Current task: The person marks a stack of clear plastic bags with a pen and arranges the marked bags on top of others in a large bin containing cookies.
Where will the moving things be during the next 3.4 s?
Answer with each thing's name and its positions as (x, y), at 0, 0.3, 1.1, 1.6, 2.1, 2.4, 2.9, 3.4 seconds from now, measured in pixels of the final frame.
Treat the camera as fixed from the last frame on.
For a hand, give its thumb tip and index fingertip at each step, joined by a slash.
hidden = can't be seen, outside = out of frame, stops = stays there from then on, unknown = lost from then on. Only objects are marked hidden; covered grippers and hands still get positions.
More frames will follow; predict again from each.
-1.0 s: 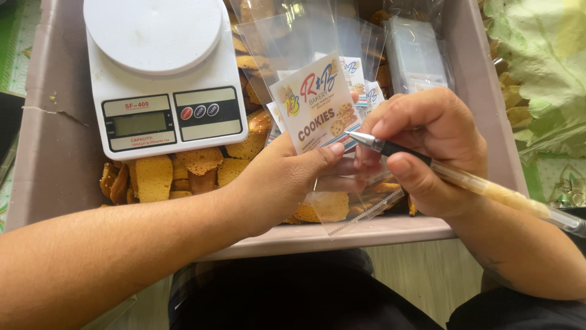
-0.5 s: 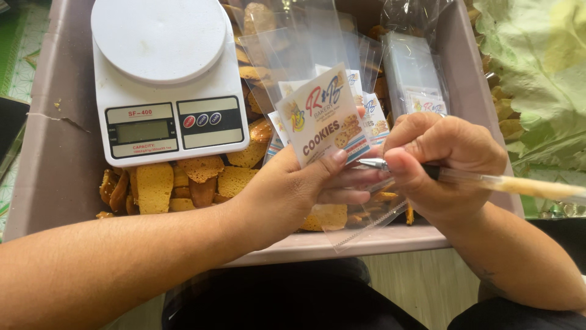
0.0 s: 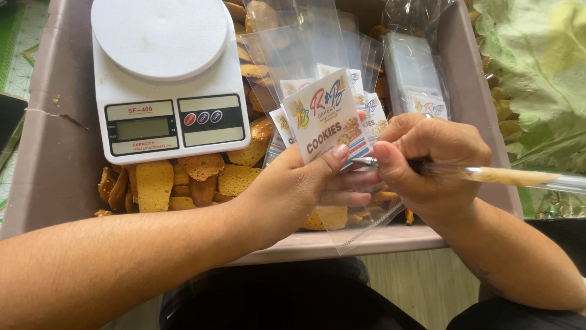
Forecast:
clear pen with black grip: (478, 174) (478, 179) (475, 153) (502, 59) (389, 96) (329, 75) (301, 43) (279, 35)
clear plastic bag with cookie label: (328, 126) (330, 125) (325, 122) (342, 109) (342, 109) (342, 109) (340, 110) (332, 105)
loose pile of labeled clear bags: (368, 112) (368, 112) (368, 112) (368, 112) (368, 112) (368, 112) (335, 134) (328, 127)
left hand: (343, 145)/(367, 141) (344, 147)/(366, 137) (339, 145)/(359, 124) (335, 103)/(291, 52) (339, 139)/(346, 138) (317, 101)/(308, 108) (333, 102)/(299, 83) (328, 100)/(291, 81)
right hand: (377, 145)/(400, 165) (371, 146)/(395, 165) (385, 120)/(402, 144) (482, 44)/(532, 6) (379, 109)/(418, 38) (386, 81)/(398, 50) (354, 97)/(374, 71) (354, 76)/(355, 76)

